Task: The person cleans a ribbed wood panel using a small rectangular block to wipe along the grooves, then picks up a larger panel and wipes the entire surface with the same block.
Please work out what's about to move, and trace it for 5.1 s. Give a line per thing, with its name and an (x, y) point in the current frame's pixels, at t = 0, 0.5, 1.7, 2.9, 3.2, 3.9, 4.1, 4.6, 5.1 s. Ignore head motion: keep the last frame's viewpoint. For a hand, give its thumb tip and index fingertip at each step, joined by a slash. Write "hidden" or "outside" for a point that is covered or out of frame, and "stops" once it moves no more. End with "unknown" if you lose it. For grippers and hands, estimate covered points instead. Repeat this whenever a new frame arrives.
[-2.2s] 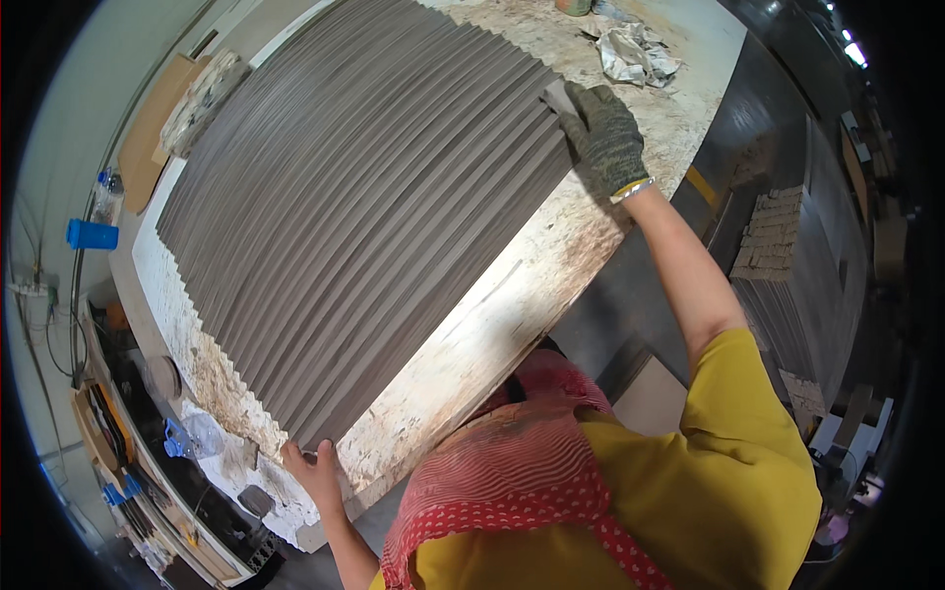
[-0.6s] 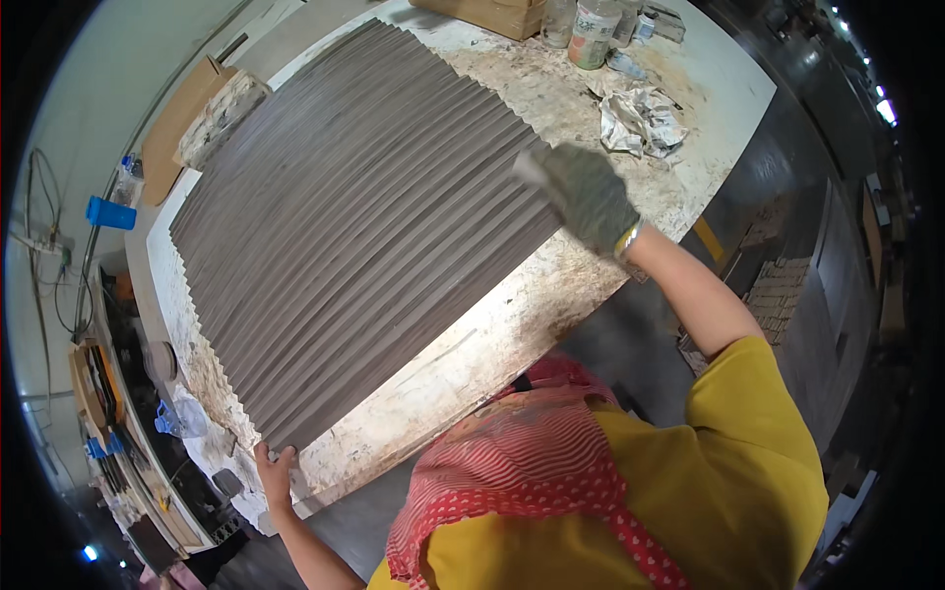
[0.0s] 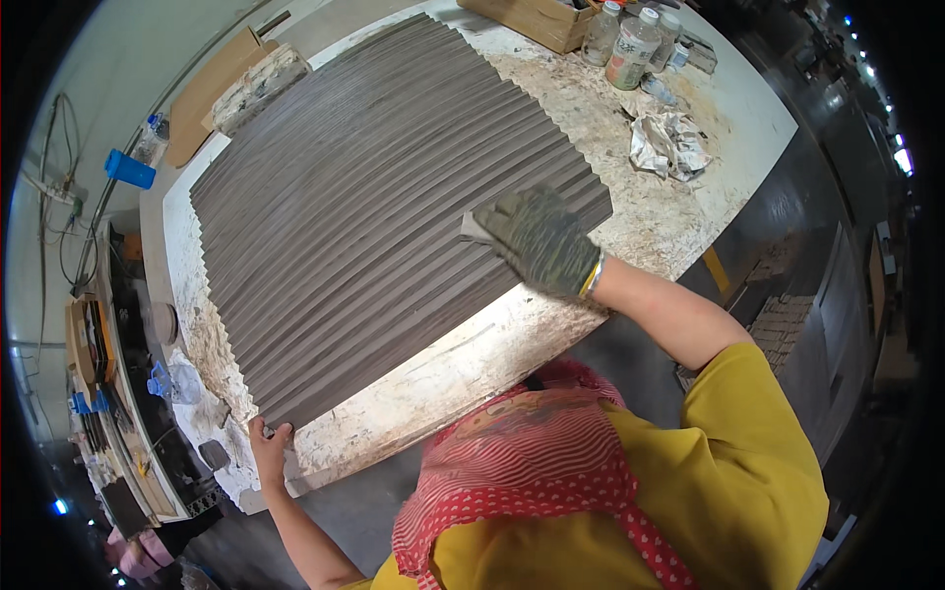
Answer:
small grey sanding block: (475, 226) (573, 117) (480, 188) (423, 218) (395, 268) (462, 179) (403, 218) (402, 227) (528, 138)
right hand: (492, 239)/(486, 211) (575, 124)/(576, 114) (502, 183)/(505, 162) (457, 211)/(444, 206) (430, 232)/(422, 229) (481, 182)/(465, 170) (417, 222)/(408, 214) (418, 231)/(413, 225) (546, 153)/(531, 134)

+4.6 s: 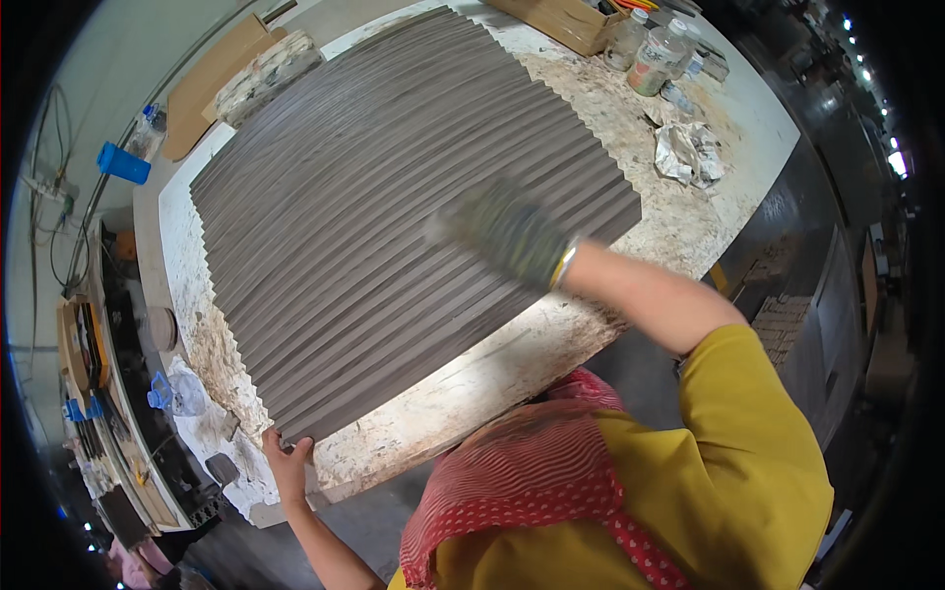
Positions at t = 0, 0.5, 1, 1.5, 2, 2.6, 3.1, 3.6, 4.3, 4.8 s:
small grey sanding block: (437, 229) (562, 142) (570, 131) (483, 191) (352, 326) (427, 191) (286, 340) (302, 383) (475, 249) (322, 395)
left hand: (307, 443)/(284, 427) (306, 444)/(284, 428) (305, 443)/(284, 425) (308, 443)/(285, 428) (311, 440)/(286, 425) (321, 433)/(293, 427) stops
right hand: (454, 233)/(447, 227) (579, 158)/(564, 137) (581, 148)/(575, 124) (519, 201)/(503, 178) (379, 316)/(363, 309) (430, 197)/(441, 201) (303, 348)/(289, 340) (337, 377)/(320, 371) (493, 272)/(476, 245) (363, 391)/(322, 378)

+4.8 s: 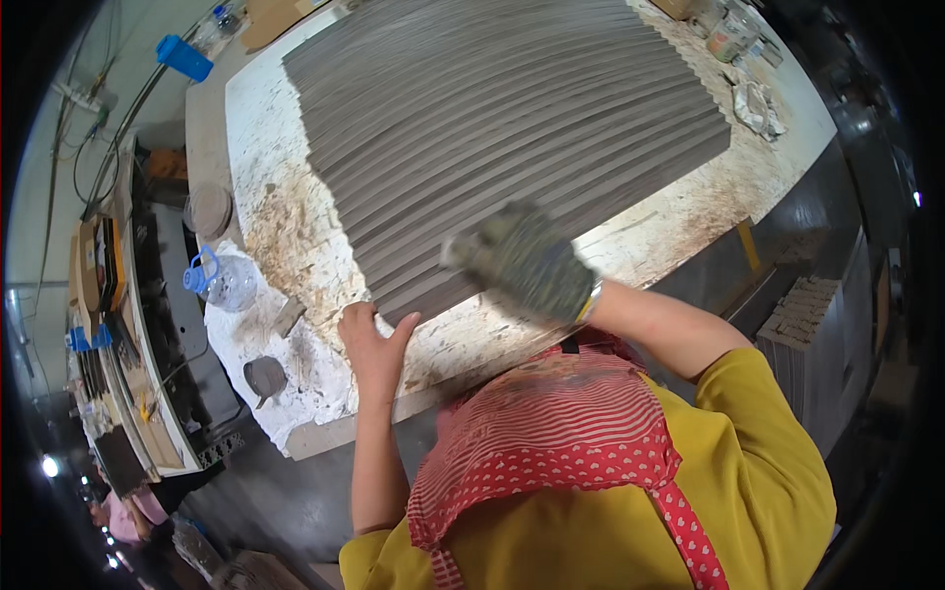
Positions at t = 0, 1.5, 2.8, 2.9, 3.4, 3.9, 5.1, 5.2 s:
small grey sanding block: (453, 252) (374, 257) (354, 249) (356, 226) (414, 248) (374, 179) (517, 92) (484, 108)
left hand: (412, 319)/(374, 310) (434, 310)/(384, 288) (432, 317)/(384, 292) (432, 317)/(385, 292) (429, 317)/(375, 284) (433, 313)/(370, 274) (424, 322)/(372, 279) (419, 325)/(368, 280)
right hand: (501, 251)/(463, 226) (429, 300)/(377, 264) (388, 259)/(363, 241) (386, 255)/(362, 230) (443, 263)/(422, 240) (401, 212)/(378, 193) (531, 119)/(516, 103) (505, 132)/(484, 112)

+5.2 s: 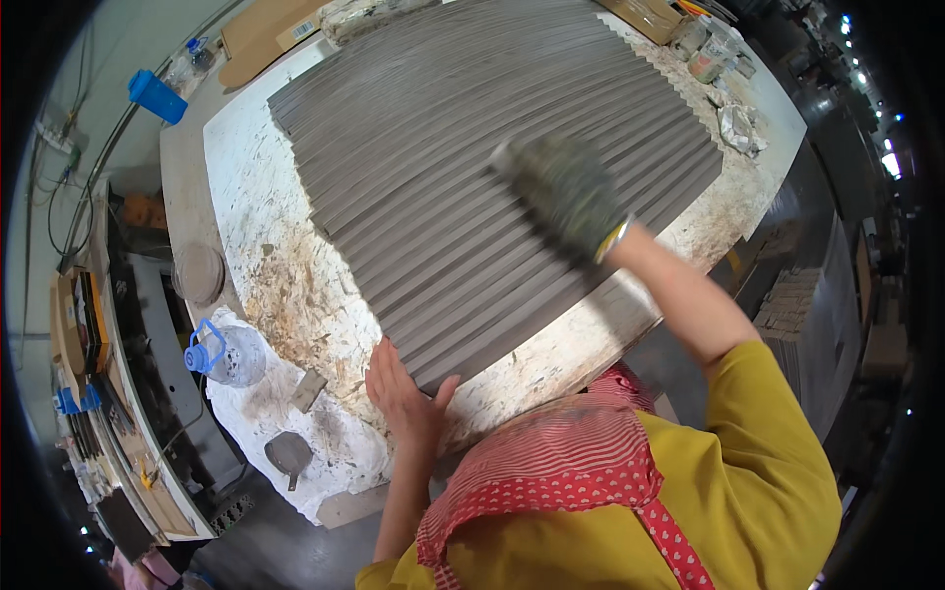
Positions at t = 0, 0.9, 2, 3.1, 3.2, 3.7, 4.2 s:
small grey sanding block: (503, 159) (497, 206) (594, 138) (673, 98) (665, 91) (570, 156) (624, 155)
left hand: (444, 383)/(388, 344) (441, 392)/(389, 345) (444, 384)/(375, 355) (404, 406)/(361, 371) (401, 407)/(358, 372) (400, 403)/(352, 377) (419, 390)/(370, 359)
right hand: (525, 184)/(504, 164) (525, 216)/(500, 202) (616, 146)/(603, 121) (681, 103)/(677, 98) (670, 109)/(674, 111) (588, 157)/(574, 149) (647, 168)/(632, 134)

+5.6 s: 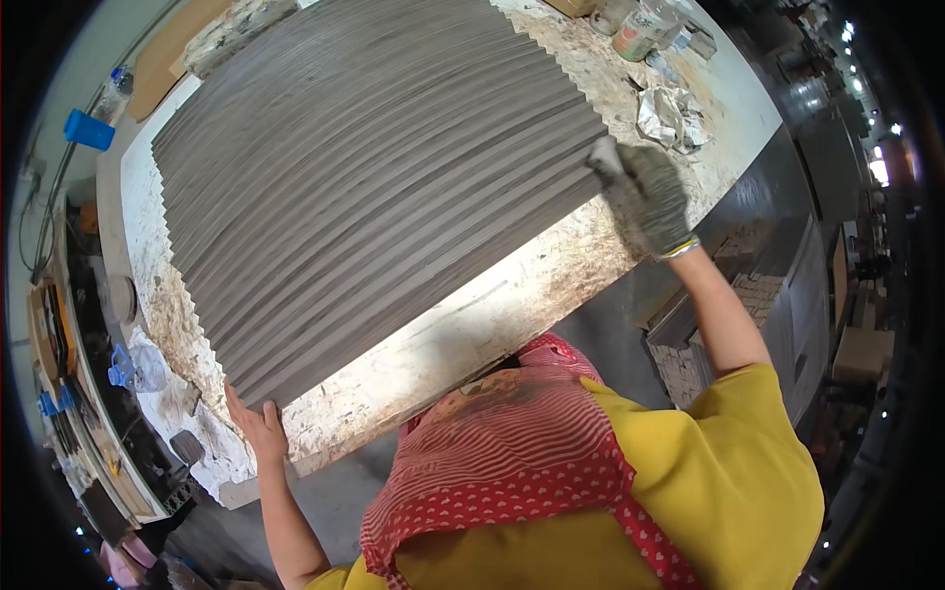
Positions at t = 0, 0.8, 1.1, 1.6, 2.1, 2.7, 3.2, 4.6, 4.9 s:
small grey sanding block: (604, 155) (328, 342) (314, 358) (246, 406) (242, 400) (263, 389) (241, 370) (334, 329) (328, 326)
left hand: (266, 404)/(231, 381) (289, 390)/(237, 368) (305, 388)/(244, 364) (304, 382)/(244, 360) (309, 386)/(248, 360) (309, 384)/(243, 360) stops
right hand: (614, 182)/(618, 154) (358, 339)/(339, 325) (340, 369)/(319, 348) (275, 414)/(253, 401) (273, 410)/(248, 396) (294, 397)/(255, 378) (281, 390)/(243, 368) (356, 347)/(329, 323) (349, 347)/(334, 321)

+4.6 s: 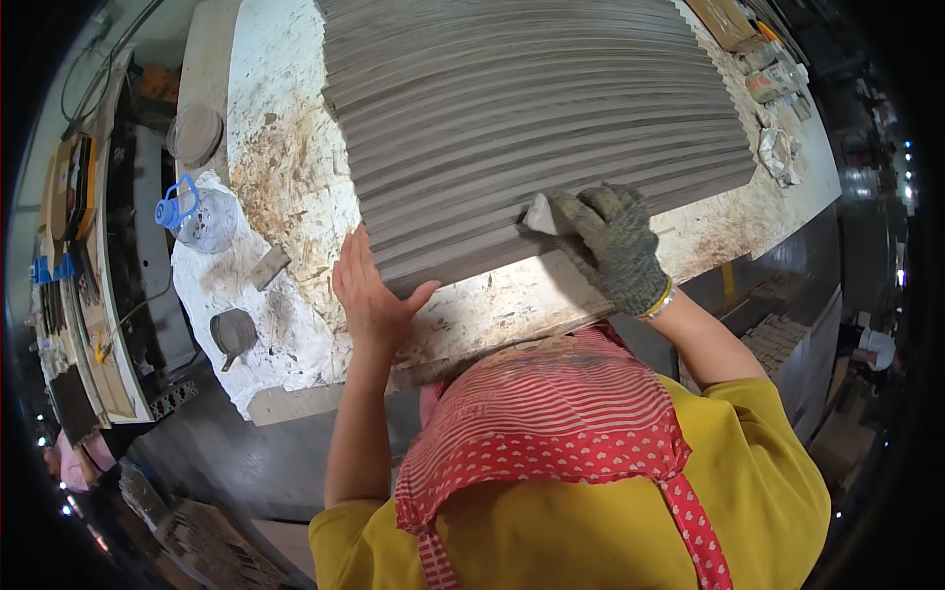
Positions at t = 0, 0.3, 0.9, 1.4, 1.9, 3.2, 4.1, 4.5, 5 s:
small grey sanding block: (543, 215) (551, 207) (575, 214) (710, 169) (675, 132) (692, 67) (560, 60) (618, 45) (599, 24)
left hand: (425, 286)/(361, 232) (428, 284)/(361, 230) (418, 282)/(355, 231) (409, 284)/(349, 232) (392, 300)/(335, 247) unknown
right hand: (554, 242)/(550, 205) (563, 235)/(566, 203) (583, 238)/(583, 203) (699, 195)/(708, 167) (670, 155)/(672, 134) (700, 75)/(699, 67) (613, 58)/(612, 53) (649, 48)/(643, 43) (617, 43)/(620, 43)

